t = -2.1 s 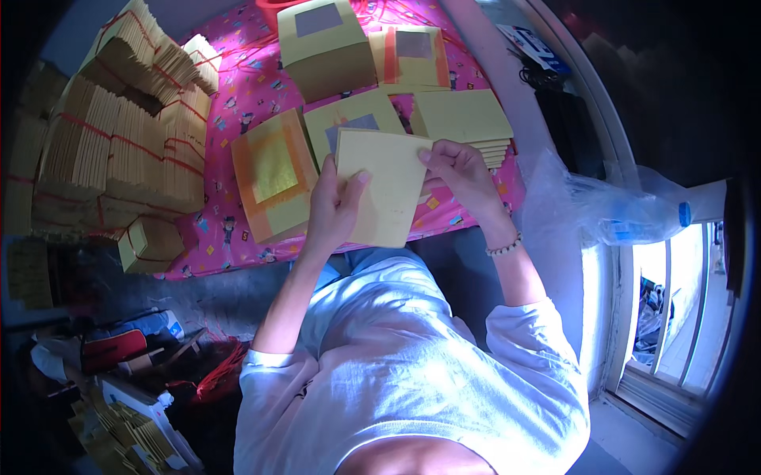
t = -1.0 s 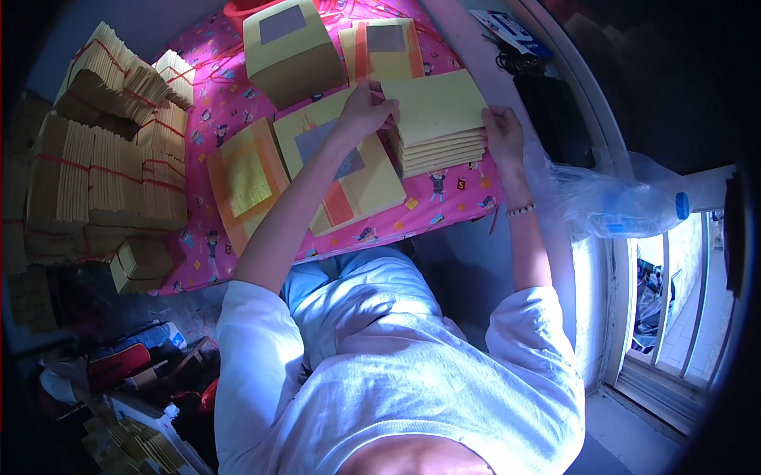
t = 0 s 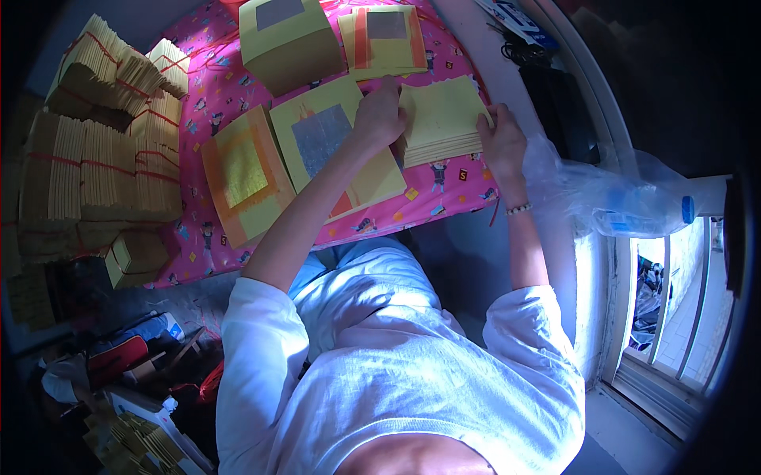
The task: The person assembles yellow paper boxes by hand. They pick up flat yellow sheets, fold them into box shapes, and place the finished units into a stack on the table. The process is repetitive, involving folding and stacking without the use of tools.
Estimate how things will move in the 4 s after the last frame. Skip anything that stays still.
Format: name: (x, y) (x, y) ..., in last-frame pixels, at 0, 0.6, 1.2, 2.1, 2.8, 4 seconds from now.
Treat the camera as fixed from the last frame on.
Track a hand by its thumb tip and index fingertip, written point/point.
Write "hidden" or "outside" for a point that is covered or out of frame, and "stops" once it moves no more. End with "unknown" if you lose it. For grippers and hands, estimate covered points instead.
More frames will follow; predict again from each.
folded yellow paper bundle: (441, 109) (436, 114) (432, 107) (430, 98) stops
yellow paper bundle with silver foil: (329, 146) (329, 146) (329, 146) (318, 157) (313, 157) (301, 165)
left hand: (400, 111)/(392, 89) (401, 115)/(393, 89) (367, 139)/(368, 113) (335, 218)/(327, 203) (333, 211)/(325, 208) (297, 187)/(295, 157)
right hand: (483, 117)/(492, 110) (437, 124)/(449, 109) (439, 108)/(451, 98) (380, 198)/(375, 183) (377, 191)/(377, 186) (335, 191)/(344, 122)

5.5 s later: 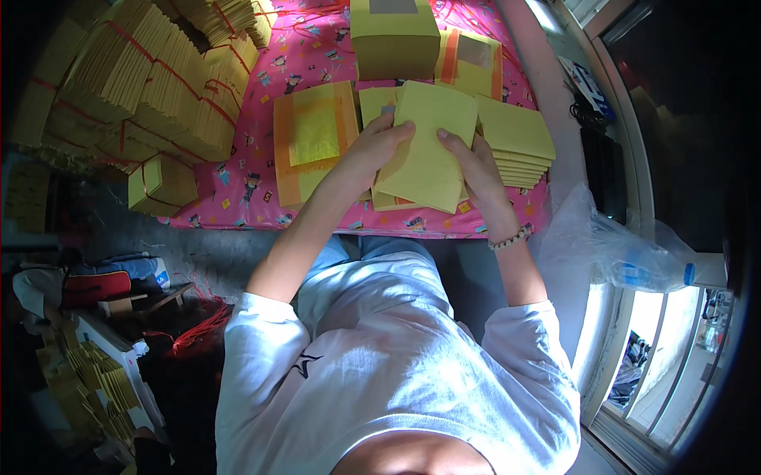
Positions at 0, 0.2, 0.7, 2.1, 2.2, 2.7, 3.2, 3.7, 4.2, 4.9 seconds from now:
yellow paper bundle with silver foil: (428, 145) (427, 145) (440, 146) (415, 147) (411, 147) (410, 149) (420, 162) (421, 161) (427, 157) (421, 147)
left hand: (414, 124)/(419, 118) (415, 124)/(420, 120) (424, 132)/(424, 110) (399, 130)/(398, 130) (396, 131)/(393, 131) (390, 134)/(386, 130) (397, 146)/(395, 137) (402, 140)/(401, 131) (411, 135)/(410, 128) (400, 125)/(399, 118)
right hand: (440, 135)/(436, 125) (440, 134)/(435, 125) (443, 148)/(450, 124) (428, 134)/(424, 126) (426, 142)/(425, 132) (430, 149)/(425, 144) (450, 139)/(445, 141) (452, 143)/(443, 141) (445, 166)/(439, 163) (438, 195)/(432, 188)

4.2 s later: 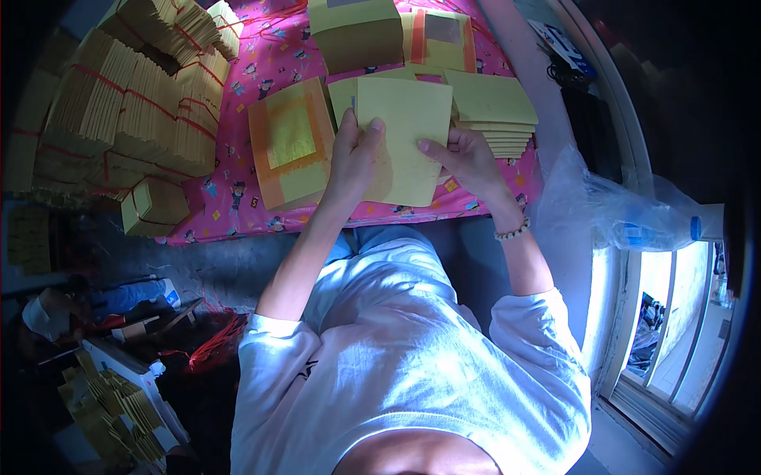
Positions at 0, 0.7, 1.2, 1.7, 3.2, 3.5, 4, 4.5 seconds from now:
yellow paper bundle with silver foil: (402, 139) (394, 131) (412, 154) (471, 97) (488, 113) (489, 111) (495, 106) (491, 97)
left hand: (381, 119)/(380, 113) (367, 112)/(366, 105) (389, 132)/(390, 118) (434, 89)/(425, 75) (457, 98)/(452, 76) (478, 121)/(477, 113) (473, 107)/(472, 104) (462, 104)/(461, 98)
right hand: (421, 145)/(416, 144) (418, 177)/(413, 170) (450, 139)/(445, 137) (518, 99)/(513, 95) (517, 124)/(516, 119) (516, 126)/(514, 121) (527, 105)/(523, 99) (537, 97)/(532, 89)

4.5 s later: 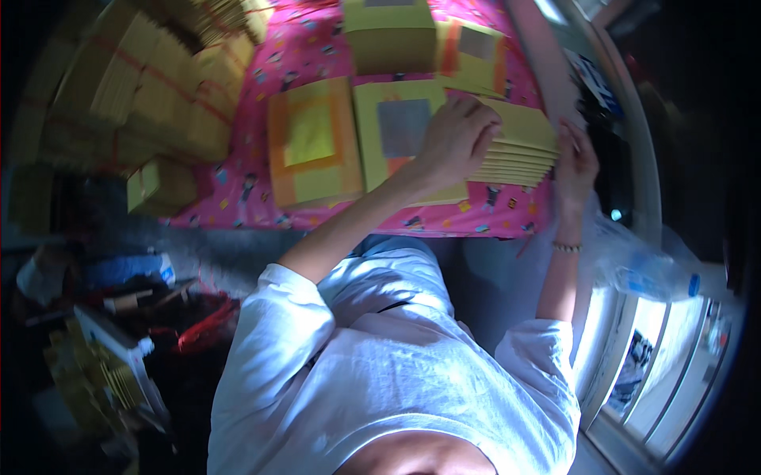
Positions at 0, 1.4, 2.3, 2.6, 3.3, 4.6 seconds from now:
left hand: (489, 128)/(489, 122) (291, 201)/(290, 194) (289, 196)/(289, 192) (289, 197)/(289, 192) (288, 197)/(289, 194) (301, 196)/(289, 192)
right hand: (563, 129)/(558, 121) (349, 184)/(353, 178) (348, 191)/(351, 174) (349, 195)/(349, 172) (357, 193)/(351, 173) (345, 189)/(341, 174)

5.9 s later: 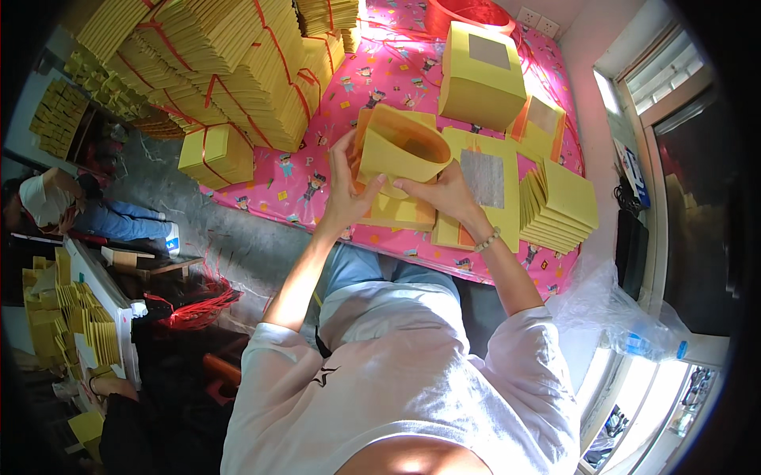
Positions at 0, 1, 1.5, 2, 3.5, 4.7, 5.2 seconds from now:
yellow paper bundle with gold foil: (402, 152) (413, 167) (414, 168) (418, 170) (412, 194) (392, 182) (382, 175)
left hand: (383, 174)/(361, 137) (400, 161)/(400, 143) (402, 162)/(410, 142) (408, 152)/(414, 146) (391, 179)/(390, 162) (376, 160)/(380, 155) (366, 157)/(369, 151)
right hand: (399, 185)/(403, 148) (422, 158)/(420, 147) (425, 157)/(421, 149) (430, 149)/(421, 147) (432, 180)/(427, 172) (408, 171)/(409, 176) (400, 189)/(403, 194)

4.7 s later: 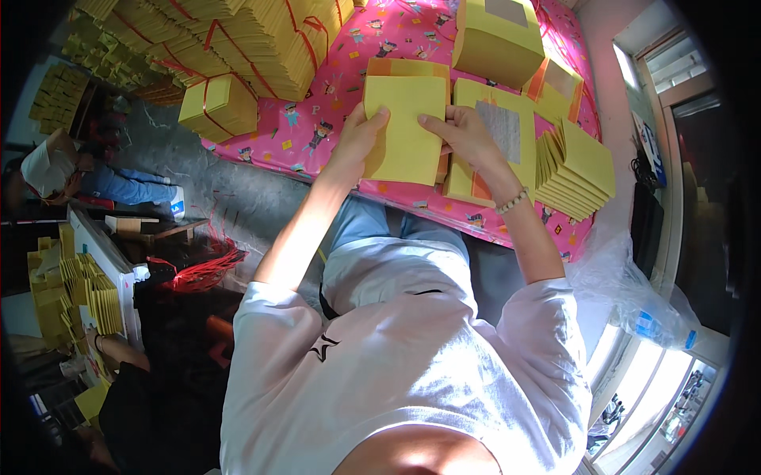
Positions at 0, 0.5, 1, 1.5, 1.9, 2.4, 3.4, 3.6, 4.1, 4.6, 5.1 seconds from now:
yellow paper bundle with gold foil: (403, 128) (393, 120) (380, 115) (376, 132) (369, 164) (335, 164) (303, 139) (303, 140) (298, 134) stops
yellow paper bundle with gold foil: (409, 69) (409, 69) (409, 69) (409, 69) (409, 69) (409, 69) (400, 113) (400, 113) (401, 114) (404, 111) (418, 81)
left hand: (387, 106)/(390, 102) (376, 102)/(380, 96) (358, 104)/(360, 98) (354, 125)/(353, 113) (348, 154)/(345, 137) (311, 163)/(317, 151) (285, 151)/(285, 148) (285, 155)/(281, 154) (348, 161)/(347, 144) (380, 163)/(387, 143) (371, 127)/(376, 109)
right hand: (420, 117)/(421, 124) (411, 135)/(414, 142) (408, 154)/(409, 155) (412, 140)/(414, 148) (396, 124)/(397, 136) (398, 131)/(398, 123) (425, 164)/(428, 161) (425, 160)/(428, 158) (423, 158)/(428, 157) (423, 158)/(428, 156) (431, 124)/(470, 78)

